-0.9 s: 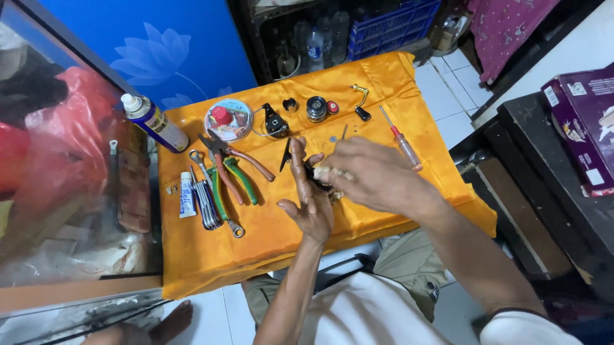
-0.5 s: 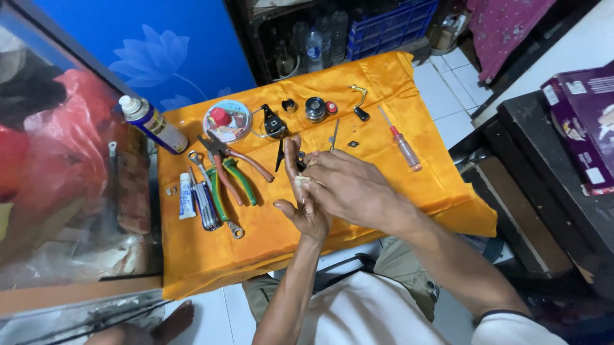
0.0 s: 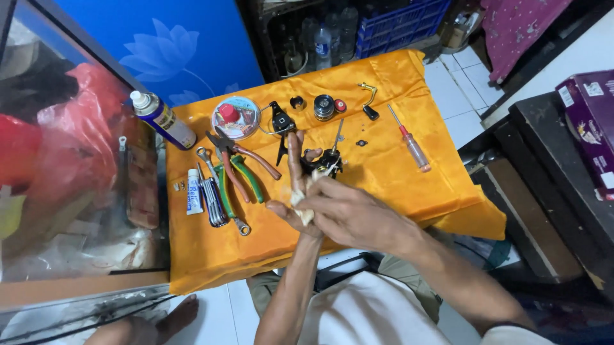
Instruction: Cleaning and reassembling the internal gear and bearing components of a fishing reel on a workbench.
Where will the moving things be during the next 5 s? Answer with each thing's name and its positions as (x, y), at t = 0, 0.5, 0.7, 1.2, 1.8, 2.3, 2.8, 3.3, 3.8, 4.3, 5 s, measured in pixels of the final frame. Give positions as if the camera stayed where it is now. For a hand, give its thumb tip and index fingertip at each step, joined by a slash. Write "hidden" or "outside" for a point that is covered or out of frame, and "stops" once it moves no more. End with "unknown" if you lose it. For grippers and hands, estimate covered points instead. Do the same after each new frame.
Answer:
black fishing reel body: (327, 164) (312, 166) (310, 171) (311, 175) (306, 178) (299, 186) (311, 199) (313, 194) (307, 196) (312, 208) (312, 195)
crumpled stained white tissue: (302, 203) (318, 204) (342, 190) (334, 191) (367, 159) (345, 186) (322, 183) (327, 187) (337, 192) (336, 199) (338, 208)
left hand: (265, 205)/(287, 140) (252, 209)/(274, 140) (249, 212)/(271, 140) (269, 188)/(279, 139) (266, 184)/(279, 139) (277, 171)/(286, 138) (305, 188)/(321, 146) (312, 184)/(304, 144) (284, 188)/(290, 148) (281, 205)/(319, 156) (270, 204)/(291, 149)
right hand: (315, 211)/(292, 203) (324, 225)/(315, 216) (349, 202)/(346, 188) (328, 200)/(330, 169) (382, 162)/(380, 148) (349, 186)/(348, 170) (321, 183)/(314, 175) (326, 192)/(323, 184) (337, 197)/(336, 188) (337, 198)/(330, 186) (338, 210)/(331, 202)

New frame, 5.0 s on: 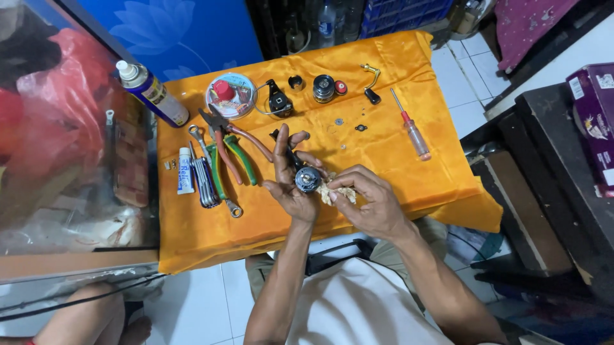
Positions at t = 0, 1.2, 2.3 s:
black fishing reel body: (307, 178) (319, 171) (305, 179)
crumpled stained white tissue: (333, 193) (321, 190) (330, 149)
left hand: (262, 186)/(286, 129) (320, 176)/(267, 156) (248, 232)/(278, 127)
right hand: (333, 194)/(326, 186) (326, 196)/(326, 189) (328, 149)/(321, 141)

